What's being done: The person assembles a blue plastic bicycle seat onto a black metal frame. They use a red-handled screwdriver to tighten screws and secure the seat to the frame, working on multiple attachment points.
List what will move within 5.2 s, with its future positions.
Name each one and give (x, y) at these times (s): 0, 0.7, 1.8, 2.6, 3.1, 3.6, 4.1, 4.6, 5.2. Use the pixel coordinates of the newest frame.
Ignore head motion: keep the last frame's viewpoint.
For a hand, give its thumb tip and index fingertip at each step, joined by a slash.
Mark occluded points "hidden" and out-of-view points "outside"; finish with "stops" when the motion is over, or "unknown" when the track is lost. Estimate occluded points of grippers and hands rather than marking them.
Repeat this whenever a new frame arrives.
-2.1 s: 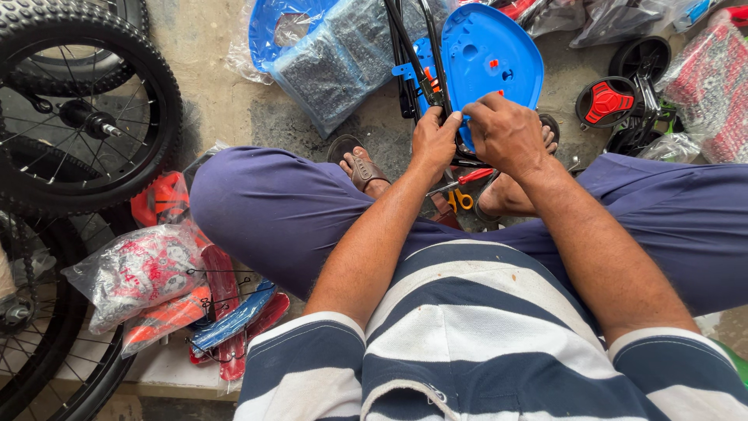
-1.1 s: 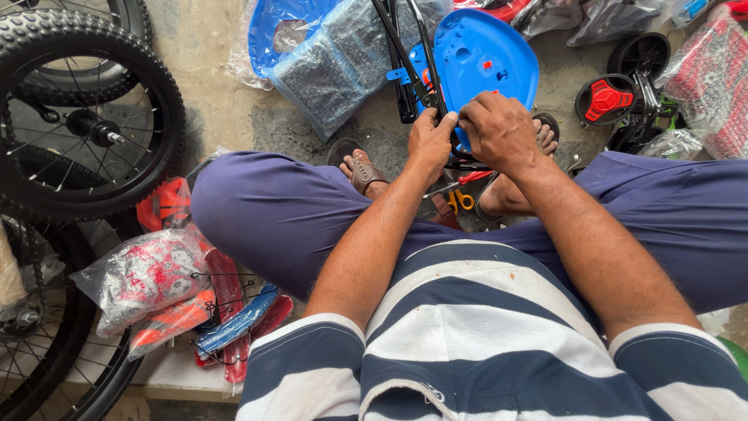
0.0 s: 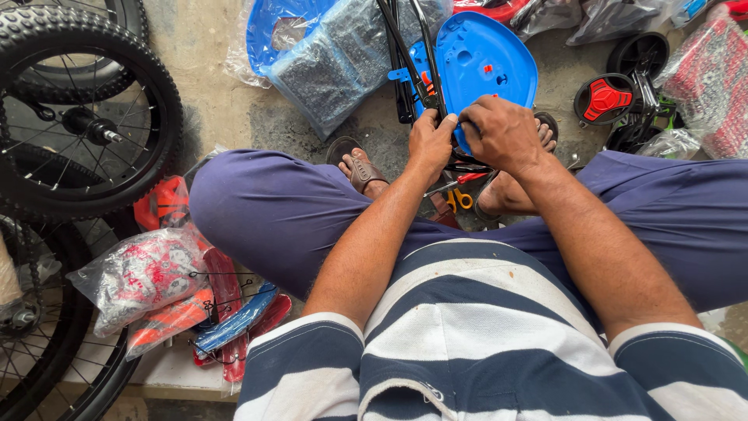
blue plastic seat with black metal frame: (471, 77) (472, 77) (460, 62) (421, 28) (173, 157) (341, 153) (343, 150) (346, 146) (352, 146)
red-handled screwdriver: (459, 180) (459, 180) (462, 178) (547, 149) (545, 127) (517, 173) (424, 187) (428, 184) (421, 195)
left hand: (454, 115)/(453, 123) (455, 115)/(454, 121) (447, 103)/(440, 99) (364, 91)/(342, 52) (171, 244)/(136, 209) (326, 208)/(302, 177) (329, 207)/(306, 173) (329, 206)/(309, 169) (334, 206)/(314, 167)
right hand: (465, 125)/(465, 119) (465, 124)/(471, 120) (474, 158)/(486, 149) (564, 172)/(568, 157) (563, 151)/(570, 134) (537, 197)/(512, 166) (457, 232)/(399, 202) (468, 222)/(393, 198) (440, 237)/(412, 204)

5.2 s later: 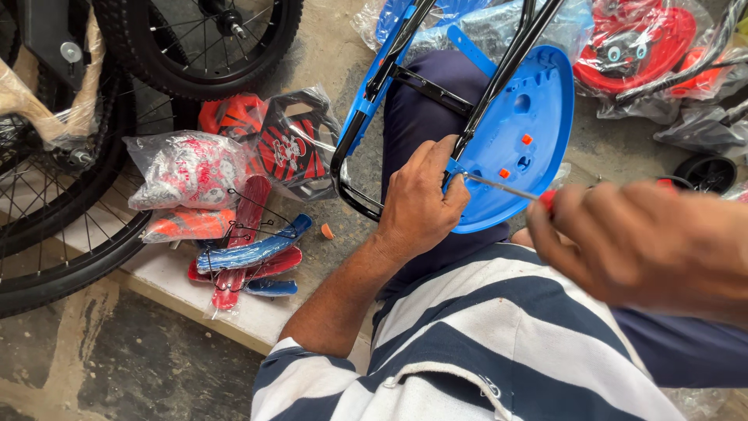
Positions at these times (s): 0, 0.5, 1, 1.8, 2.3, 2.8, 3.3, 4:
blue plastic seat with black metal frame: (504, 132) (514, 134) (516, 133) (514, 136) (519, 144) stops
red-handled screwdriver: (542, 201) (558, 203) (550, 209) (550, 208) (555, 208) (544, 205) (553, 211) (541, 211)
left hand: (455, 177)/(452, 136) (464, 179)/(461, 137) (466, 178)/(465, 136) (470, 185)/(466, 137) stops
right hand: (565, 239)/(549, 201) (564, 240)/(562, 207) (566, 239)/(550, 215) (565, 241)/(556, 216) (557, 241)/(569, 208) (564, 238)/(561, 205) (567, 245)/(556, 225) (573, 241)/(564, 212)

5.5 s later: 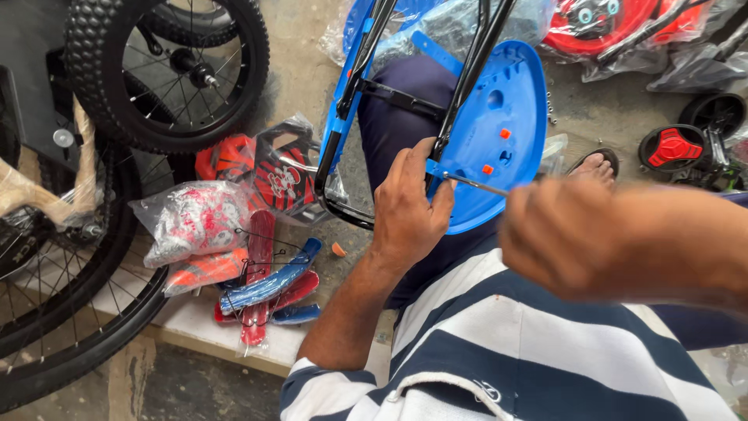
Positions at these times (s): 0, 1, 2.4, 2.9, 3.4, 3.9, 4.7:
blue plastic seat with black metal frame: (482, 131) (483, 134) (476, 143) (471, 164) (473, 160) (483, 173) (479, 168)
red-handled screwdriver: (506, 194) (516, 187) (554, 164) (572, 86) (558, 68) (557, 89) (502, 101)
left hand: (449, 182)/(434, 139) (449, 181)/(433, 140) (443, 198)/(416, 153) (463, 187)/(413, 148) (463, 106)/(438, 59) (485, 121)/(462, 96) (470, 121)/(444, 113)
right hand: (538, 222)/(520, 199) (543, 216)/(539, 188) (591, 213)/(590, 164) (524, 116)/(536, 89) (512, 103)/(521, 80) (514, 98)/(522, 88) (474, 126)/(477, 120)

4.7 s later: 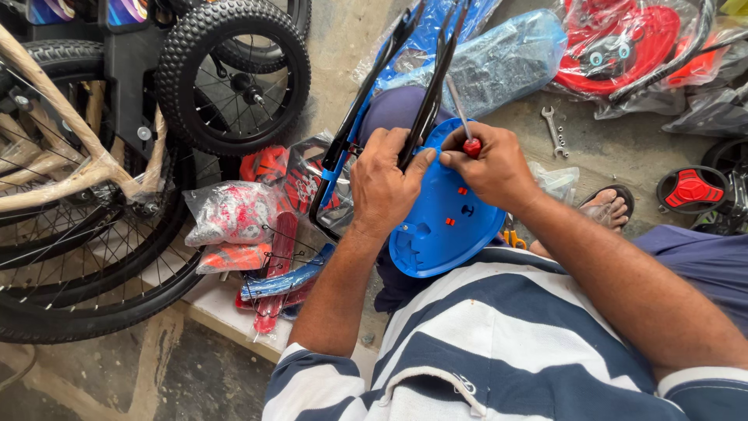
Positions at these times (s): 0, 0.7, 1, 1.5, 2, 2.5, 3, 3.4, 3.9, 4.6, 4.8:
blue plastic seat with black metal frame: (444, 193) (442, 193) (420, 200) (404, 198) (412, 198) (401, 196) (392, 205) (398, 203) (398, 202) (409, 200) (408, 200)
red-handled screwdriver: (470, 138) (469, 137) (522, 139) (620, 174) (599, 172) (511, 142) (431, 154) (437, 224) (518, 179) (480, 207) (475, 208)
left hand: (434, 150)/(415, 142) (429, 150)/(409, 142) (403, 155)/(380, 146) (383, 161)/(362, 160) (394, 160)/(370, 163) (386, 160)/(367, 158) (381, 169)/(362, 166) (384, 165)/(363, 163) stops
right hand: (445, 157)/(448, 152) (438, 157)/(454, 155) (503, 138)/(505, 144) (609, 182)/(612, 176) (597, 185)/(605, 180) (483, 133)/(480, 126) (407, 174)/(403, 167) (434, 225)/(422, 211) (480, 177)/(478, 170) (458, 225)/(447, 197) (445, 227)/(439, 197)

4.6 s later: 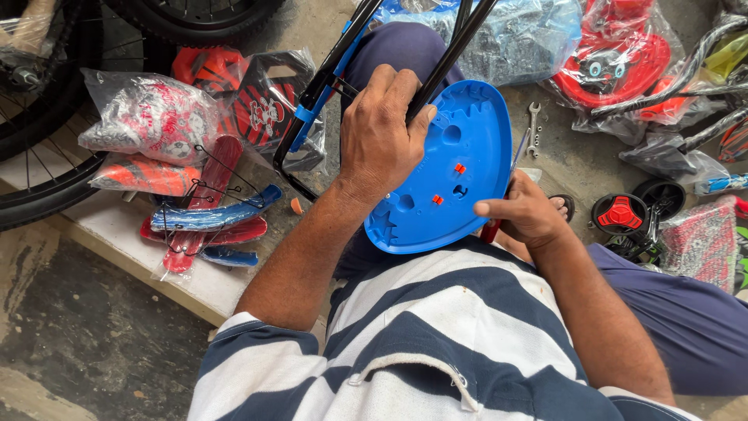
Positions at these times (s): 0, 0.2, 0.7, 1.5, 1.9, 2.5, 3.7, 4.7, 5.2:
blue plastic seat with black metal frame: (438, 164) (438, 163) (441, 162) (469, 153) (466, 148) stops
red-handled screwdriver: (506, 193) (502, 193) (504, 196) (501, 217) (595, 199) (519, 221) (523, 222) (536, 217) (574, 177)
left hand: (435, 109)/(415, 101) (437, 110)/(416, 101) (445, 100)/(422, 101) (453, 178)/(457, 158) (450, 173)/(456, 155) (449, 176)/(454, 158) (449, 178)/(454, 158) (449, 174)/(444, 178) (468, 176)/(470, 163)
right hand: (480, 206)/(468, 171) (466, 205)/(462, 169) (468, 205)/(464, 172) (500, 236)/(498, 187) (586, 226)/(616, 208) (516, 239)/(555, 230) (524, 237)/(562, 229) (551, 240)/(596, 224) (541, 184)/(550, 175)

